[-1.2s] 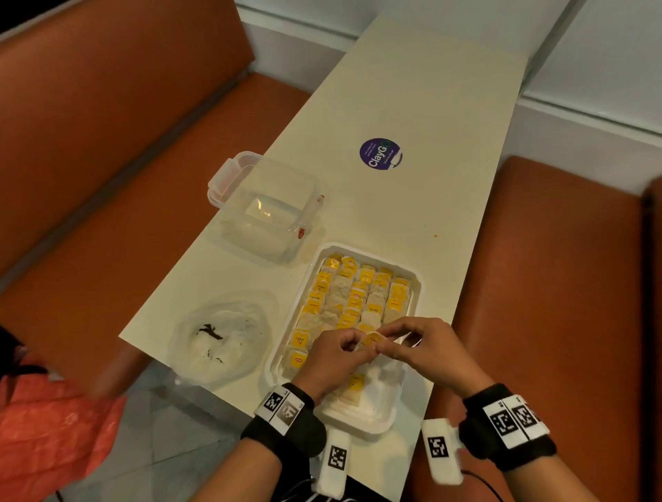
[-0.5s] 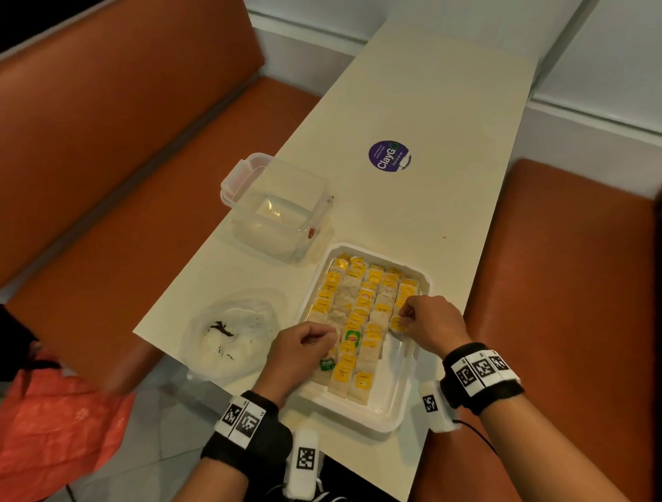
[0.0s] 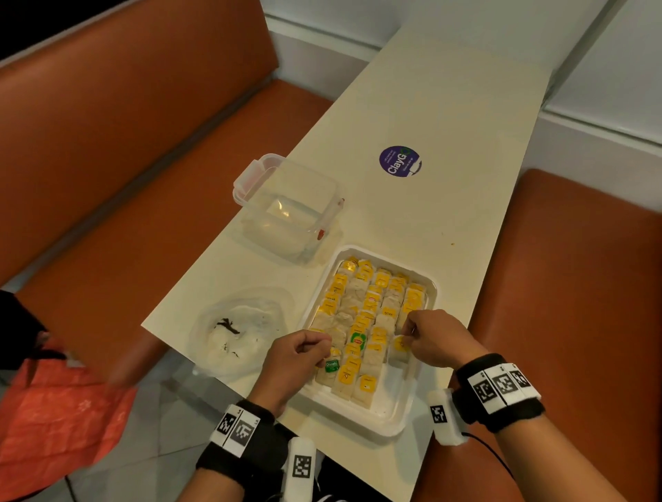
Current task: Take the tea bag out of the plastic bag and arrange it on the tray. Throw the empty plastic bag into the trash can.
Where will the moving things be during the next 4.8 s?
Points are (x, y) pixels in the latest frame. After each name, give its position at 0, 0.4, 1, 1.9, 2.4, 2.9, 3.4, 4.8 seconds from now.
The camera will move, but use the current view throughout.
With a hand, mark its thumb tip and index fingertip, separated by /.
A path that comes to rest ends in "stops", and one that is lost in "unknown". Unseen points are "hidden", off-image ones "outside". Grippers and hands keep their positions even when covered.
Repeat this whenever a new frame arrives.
tea bag with yellow tag: (399, 347) (400, 328) stops
clear plastic bag: (237, 335) (237, 335) (237, 335) (239, 331) (239, 346) (221, 380) (266, 412) hidden
left hand: (327, 343)/(331, 339) (326, 337)/(330, 334) (225, 328)/(203, 315) (235, 342)/(229, 319) (243, 349)/(253, 340) (195, 349)/(228, 348) (286, 382)/(295, 371) unknown
right hand: (406, 336)/(407, 336) (412, 319)/(409, 321) (317, 327)/(322, 308) (258, 326)/(262, 320) (233, 384)/(237, 305) (228, 375)/(228, 368) (269, 405)/(274, 384) unknown

